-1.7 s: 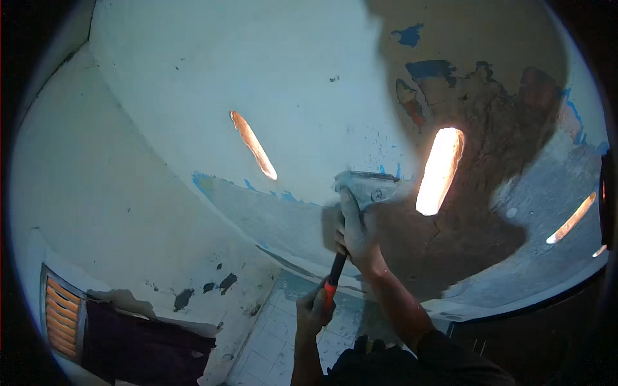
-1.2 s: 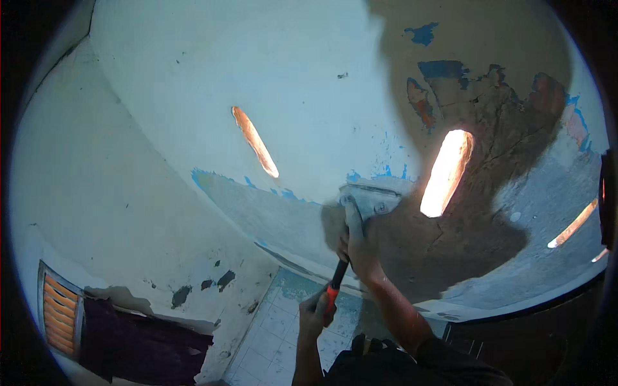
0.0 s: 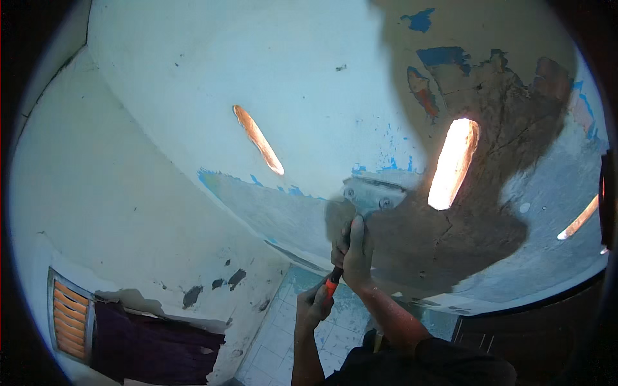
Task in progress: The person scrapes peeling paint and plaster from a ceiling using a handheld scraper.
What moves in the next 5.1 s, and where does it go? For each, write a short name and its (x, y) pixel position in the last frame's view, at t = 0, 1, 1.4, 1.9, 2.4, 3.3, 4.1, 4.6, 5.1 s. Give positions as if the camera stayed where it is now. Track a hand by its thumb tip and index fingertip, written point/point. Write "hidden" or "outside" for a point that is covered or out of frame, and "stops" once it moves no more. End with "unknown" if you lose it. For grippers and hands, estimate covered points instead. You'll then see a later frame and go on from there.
metal scraper with red and black handle: (352, 235) (353, 226) (356, 235) (369, 204) (364, 223) (366, 230) (392, 232) (381, 232) (378, 239)
left hand: (322, 285)/(332, 284) (321, 282)/(328, 295) (323, 283)/(331, 289) (334, 271)/(344, 269) (346, 289)/(348, 272) (345, 289)/(348, 276) (367, 301)/(366, 284) (364, 296)/(364, 282) (364, 302)/(360, 286)
right hand: (358, 217)/(346, 234) (358, 212)/(347, 231) (363, 212)/(351, 230) (379, 181)/(361, 205) (370, 201)/(361, 224) (379, 202)/(370, 223) (404, 230)/(386, 239) (393, 226)/(374, 231) (389, 233)/(369, 240)

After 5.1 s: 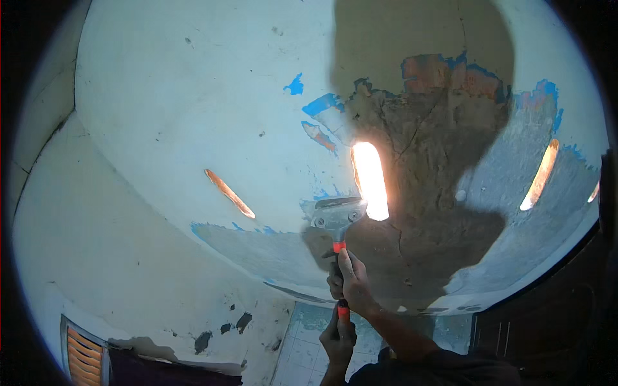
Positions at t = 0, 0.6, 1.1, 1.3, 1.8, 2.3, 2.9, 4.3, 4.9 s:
metal scraper with red and black handle: (340, 258) (330, 250) (334, 250) (338, 256) (337, 259) (330, 238) (331, 258) (325, 232) (336, 202)
left hand: (342, 315)/(338, 302) (337, 312)/(335, 300) (339, 311)/(343, 303) (341, 314)/(342, 305) (340, 314)/(340, 303) (332, 304)/(342, 299) (326, 316)/(331, 307) (323, 296)/(327, 283) (334, 282)/(342, 271)
right hand: (342, 250)/(328, 259) (336, 246)/(325, 259) (340, 245)/(330, 257) (342, 247)/(334, 261) (341, 246)/(332, 262) (333, 235)/(322, 250) (334, 243)/(322, 261) (325, 222)/(316, 241) (335, 211)/(326, 226)

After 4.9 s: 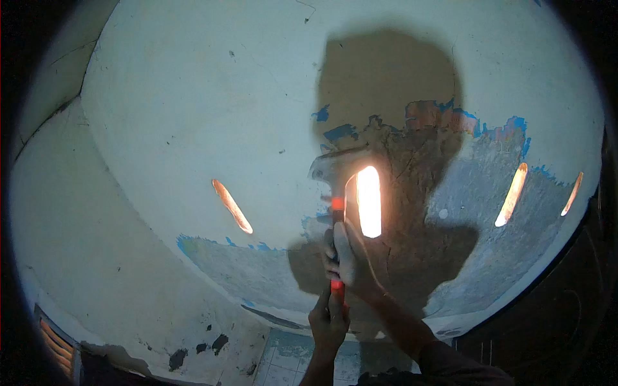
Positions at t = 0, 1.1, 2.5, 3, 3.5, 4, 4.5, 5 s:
metal scraper with red and black handle: (338, 218) (361, 187) (346, 207) (354, 212) (371, 214) (382, 221) (397, 215) (398, 203)
left hand: (332, 292)/(338, 284) (349, 285)/(357, 298) (333, 294)/(337, 282) (338, 297)/(347, 306) (364, 302)/(368, 300) (377, 295)/(376, 285) (376, 302)/(384, 283) (378, 302)/(387, 282)
right hand: (340, 224)/(330, 238) (374, 216)/(358, 224) (341, 205)/(330, 227) (351, 204)/(341, 228) (375, 196)/(363, 229) (396, 203)/(385, 227) (410, 207)/(395, 228) (401, 181)/(386, 202)

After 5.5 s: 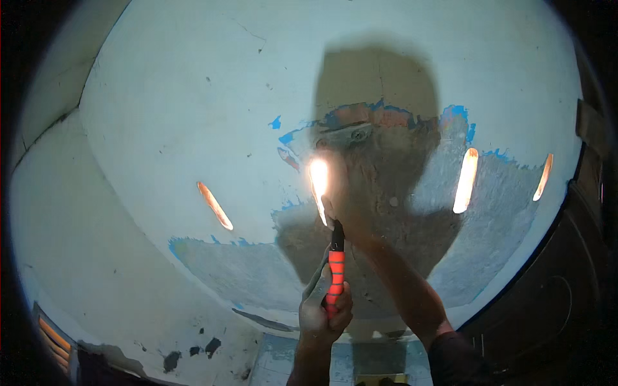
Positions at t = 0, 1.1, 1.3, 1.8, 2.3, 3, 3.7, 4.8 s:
metal scraper with red and black handle: (337, 192) (346, 182) (370, 200) (400, 195) (407, 200) (438, 190) (445, 173) (448, 161)
left hand: (319, 276)/(334, 267) (331, 257)/(346, 259) (355, 273)/(369, 277) (391, 273)/(401, 282) (392, 273)/(400, 285) (422, 262)/(419, 261) (415, 245)/(405, 268) (395, 216)/(399, 195)
right hand: (316, 190)/(315, 185) (343, 154)/(344, 178) (370, 174)/(362, 187) (401, 164)/(393, 191) (414, 166)/(402, 194) (456, 159)/(438, 187) (462, 145)/(441, 165) (460, 149)/(439, 153)

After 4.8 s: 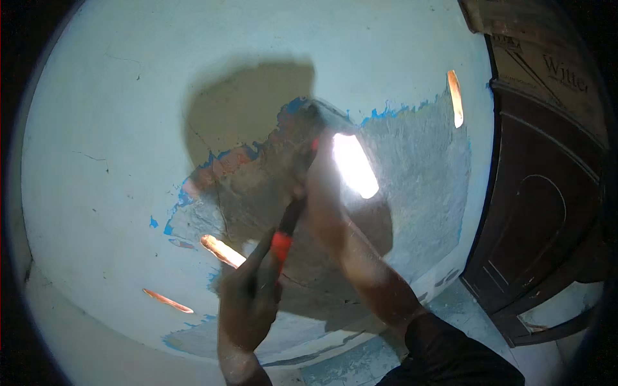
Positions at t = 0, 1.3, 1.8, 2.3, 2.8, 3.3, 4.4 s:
metal scraper with red and black handle: (308, 169) (394, 188) (395, 171) (396, 175) (397, 172) (396, 171) (382, 181)
left hand: (271, 264)/(272, 236) (384, 173)/(404, 185) (370, 161)/(400, 174) (372, 161)/(399, 174) (369, 163)/(401, 175) (367, 161)/(398, 176) (364, 164)/(385, 177)
right hand: (320, 144)/(300, 162) (427, 262)/(429, 246) (438, 250)/(442, 227) (444, 254)/(448, 233) (446, 249)/(448, 229) (438, 260)/(443, 238) (429, 253)/(432, 234)

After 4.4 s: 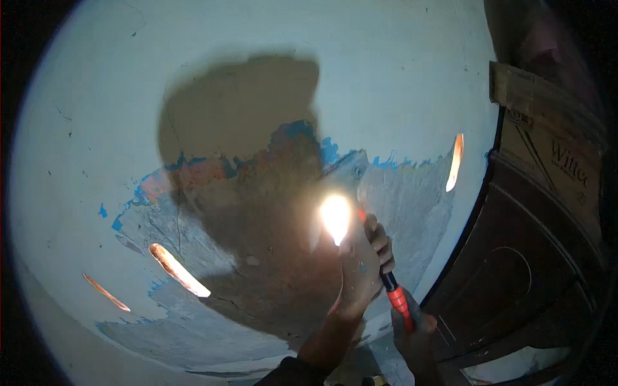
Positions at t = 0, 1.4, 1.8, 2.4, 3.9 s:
metal scraper with red and black handle: (367, 232) (339, 236) (343, 243) (346, 243) (338, 244)
left hand: (355, 211)/(373, 231) (319, 236)/(349, 258) (334, 238)/(353, 259) (350, 245)/(358, 264) (338, 245)/(349, 268)
right hand: (395, 312)/(402, 294) (378, 336)/(387, 313) (375, 336)/(385, 315) (379, 342)/(389, 323) (368, 345)/(378, 325)

